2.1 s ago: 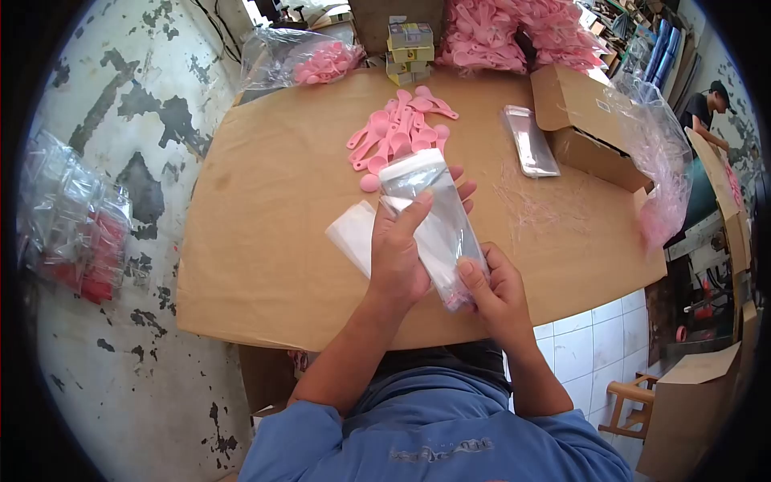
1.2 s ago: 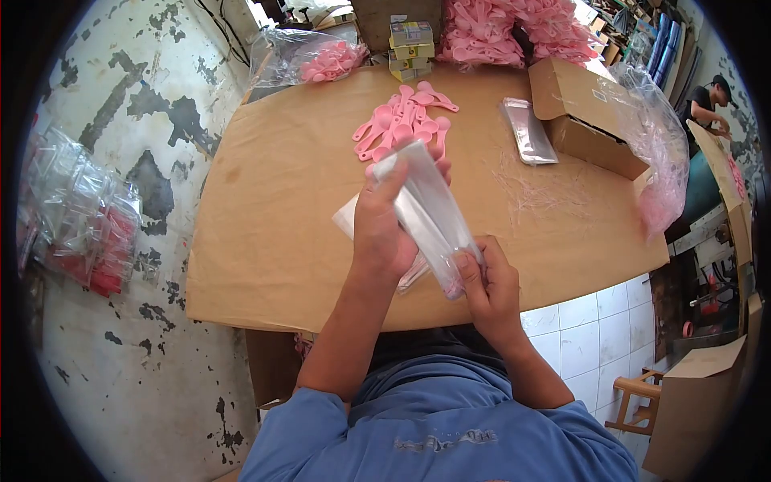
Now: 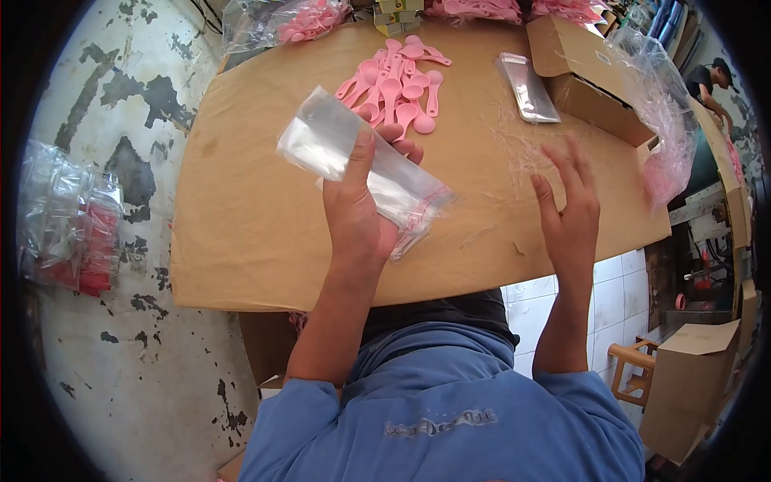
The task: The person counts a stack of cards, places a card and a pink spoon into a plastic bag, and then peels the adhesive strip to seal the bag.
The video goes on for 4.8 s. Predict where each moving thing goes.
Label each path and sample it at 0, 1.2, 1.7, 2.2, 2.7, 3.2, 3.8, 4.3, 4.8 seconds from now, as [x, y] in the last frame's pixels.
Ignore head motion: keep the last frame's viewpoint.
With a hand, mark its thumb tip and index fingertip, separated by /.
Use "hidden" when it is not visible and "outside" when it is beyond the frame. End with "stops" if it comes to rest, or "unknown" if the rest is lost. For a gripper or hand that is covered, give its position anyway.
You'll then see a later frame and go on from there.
stack of clear plastic bags: [366, 165] [379, 160] [379, 160] [379, 163] [379, 166] [382, 170] [386, 174] [405, 181] [405, 178]
left hand: [364, 131]/[365, 116] [394, 139]/[387, 122] [395, 140]/[391, 125] [400, 142]/[399, 132] [397, 144]/[400, 131] [375, 148]/[382, 121] [391, 163]/[390, 123] [388, 156]/[397, 123] [410, 163]/[418, 129]
right hand: [547, 167]/[556, 146] [475, 196]/[480, 195] [477, 194]/[496, 202] [470, 194]/[477, 177] [473, 195]/[477, 194] [471, 204]/[486, 194] [469, 208]/[495, 189] [464, 232]/[469, 204] [457, 239]/[465, 208]

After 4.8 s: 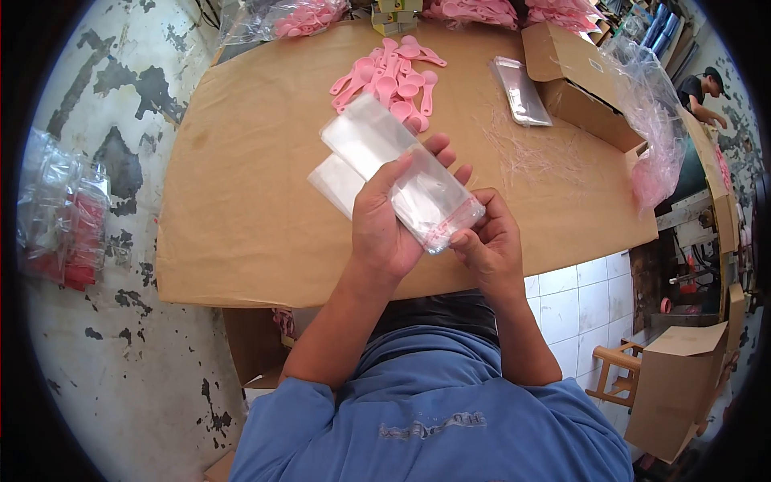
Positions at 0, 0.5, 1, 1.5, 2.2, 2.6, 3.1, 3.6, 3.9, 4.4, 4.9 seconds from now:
stack of clear plastic bags: [402, 172] [394, 173] [407, 167] [442, 157] [411, 168] [399, 166] [298, 165] [330, 166] [325, 169] [326, 168] [334, 165]
pile of thin peeled plastic strips: [532, 152] [532, 152] [532, 152] [532, 152] [532, 152] [532, 152] [532, 152] [532, 152] [553, 153] [550, 153] [546, 161]
left hand: [409, 156]/[416, 124] [404, 150]/[416, 128] [371, 138]/[397, 126] [372, 142]/[398, 124] [408, 143]/[380, 94] [388, 140]/[375, 97] [280, 156]/[261, 96] [316, 150]/[301, 99] [307, 145]/[290, 102] [310, 142]/[298, 102] [325, 144]/[317, 105]
right hand: [453, 233]/[459, 204] [461, 227]/[443, 192] [470, 203]/[468, 178] [489, 185]/[474, 172] [468, 212]/[457, 192] [454, 219]/[447, 199] [460, 235]/[470, 184] [469, 220]/[480, 167] [510, 192]/[530, 160] [548, 195]/[556, 165] [477, 246]/[480, 207]

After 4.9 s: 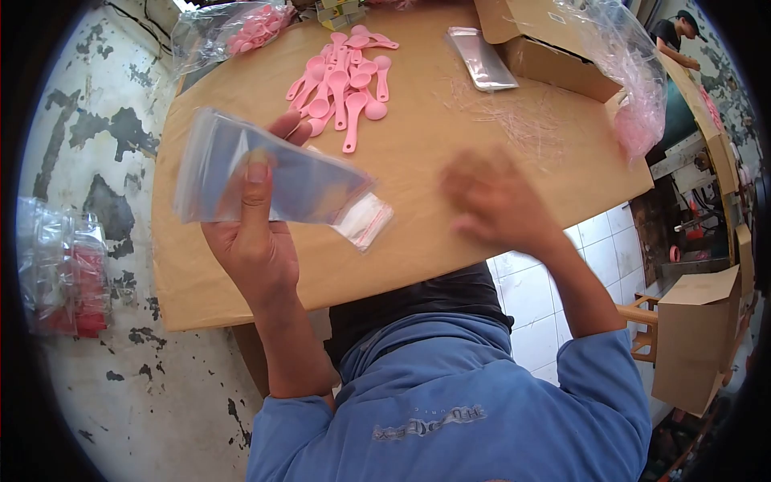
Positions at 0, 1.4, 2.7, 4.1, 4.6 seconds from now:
stack of clear plastic bags: [271, 176] [373, 163] [403, 183] [407, 190] [407, 190]
stack of clear plastic bags: [357, 214] [357, 214] [357, 214] [328, 202] [333, 208]
left hand: [254, 159]/[246, 122] [359, 124]/[365, 93] [322, 242]/[318, 216] [317, 239]/[315, 225] [316, 241]/[313, 225]
right hand: [453, 225]/[449, 184] [416, 181]/[413, 200] [433, 207]/[443, 193] [309, 171]/[304, 142] [303, 174]/[292, 160]

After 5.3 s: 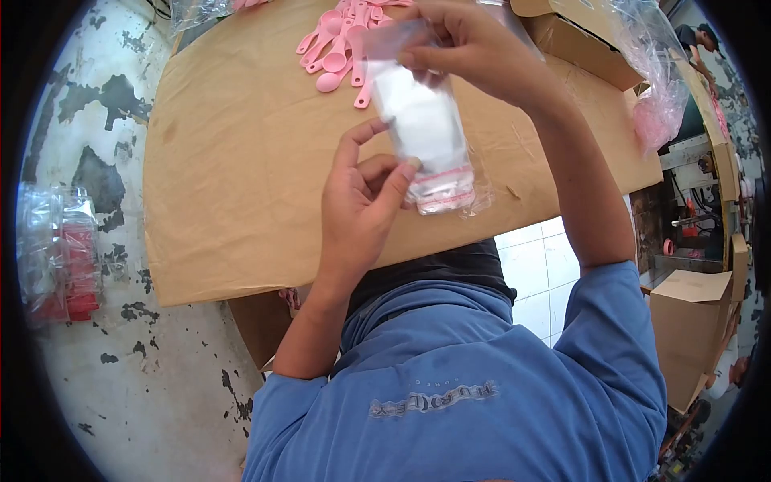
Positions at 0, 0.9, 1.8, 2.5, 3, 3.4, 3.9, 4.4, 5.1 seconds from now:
stack of clear plastic bags: [420, 118] [432, 132] stops
stack of yellow and blue cards: hidden hidden outside [267, 45] [251, 172] [254, 162] [253, 164] [253, 162] [245, 145]
printed paper band: hidden hidden hidden hidden [247, 172] [251, 162] [250, 164] [252, 163] [240, 147]
left hand: [413, 166]/[401, 136] [421, 185]/[415, 147] [331, 216]/[319, 177] [227, 167]/[262, 143] [261, 191]/[220, 150] [257, 188]/[222, 163] [257, 182]/[211, 167] [250, 179]/[224, 161] [253, 164]/[228, 149]
right hand: [406, 58]/[395, 41] [454, 170]/[459, 126] outside [274, 80]/[270, 4] [299, 207]/[282, 102] [280, 194]/[273, 115] [277, 193]/[275, 114] [273, 165]/[270, 123] [269, 149]/[259, 99]

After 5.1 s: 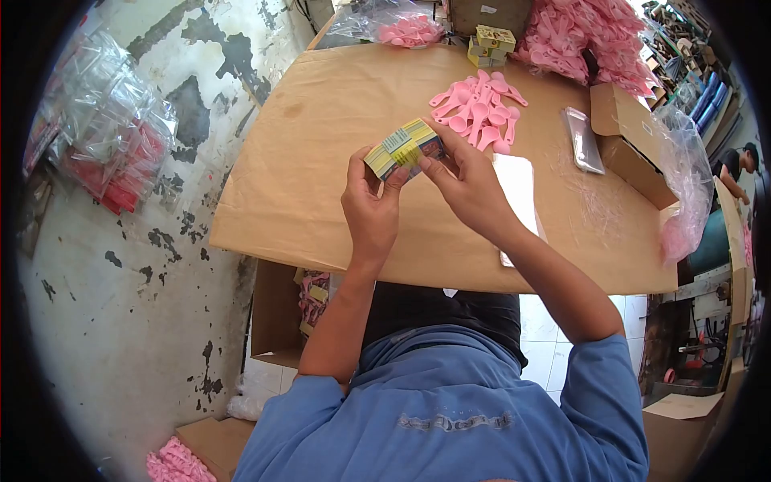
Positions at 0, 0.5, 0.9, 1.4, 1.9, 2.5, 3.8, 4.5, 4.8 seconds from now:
stack of yellow and blue cards: [402, 149] [390, 152] [397, 170] [405, 171] [392, 168] [412, 192] [422, 209] [392, 176] [407, 184]
printed paper band: [402, 148] hidden hidden hidden [421, 164] stops
left hand: [403, 165]/[385, 145] [382, 165]/[369, 146] [390, 185]/[376, 161] [398, 189]/[382, 161] [371, 183]/[372, 164] [397, 216]/[362, 173] [420, 226]/[407, 193] [390, 195]/[372, 171] [401, 199]/[382, 173]
right hand: [422, 161]/[424, 124] [404, 268]/[412, 200] [425, 187]/[449, 132] [451, 199]/[466, 148] [418, 236]/[436, 191] [425, 213]/[427, 186] [438, 224]/[454, 175] [435, 275]/[442, 212] [421, 252]/[439, 184]

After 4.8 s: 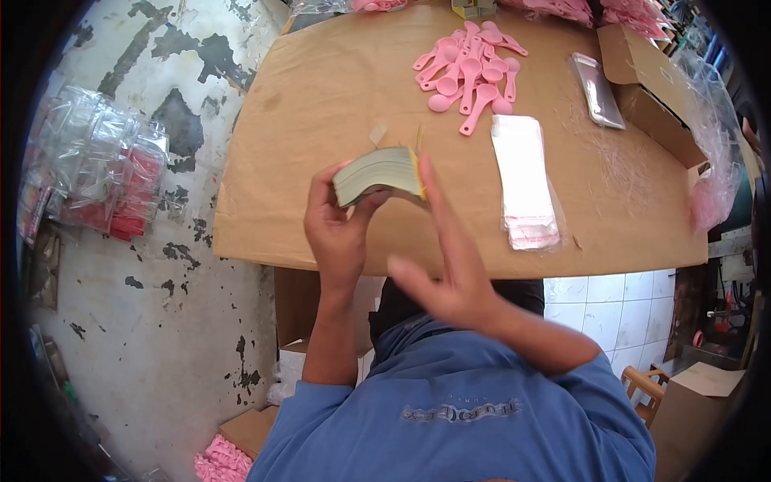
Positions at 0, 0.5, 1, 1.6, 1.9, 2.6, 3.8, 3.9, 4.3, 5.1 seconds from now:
stack of yellow and blue cards: [378, 177] [369, 167] [394, 187] [417, 195] [408, 199] [411, 211] stops
printed paper band: [399, 137] [399, 137] [399, 137] [399, 137] [399, 137] [399, 137] [382, 145] [384, 144] [455, 120] [606, 295]
left hand: [378, 192]/[352, 165] [368, 185]/[341, 164] [378, 215]/[363, 178] [399, 227]/[383, 184] [382, 228]/[376, 188] [408, 232]/[395, 200] [410, 234]/[397, 192] [414, 234]/[398, 189] [416, 233]/[403, 192] [413, 231]/[403, 199]
right hand: [399, 259]/[413, 174] [379, 317]/[388, 209] [437, 209]/[449, 148] [455, 190]/[463, 182] [512, 158]/[515, 152] [682, 238]/[690, 223] [406, 164]/[393, 149] [413, 167]/[401, 157] [480, 139]/[467, 107] [549, 325]/[552, 310]

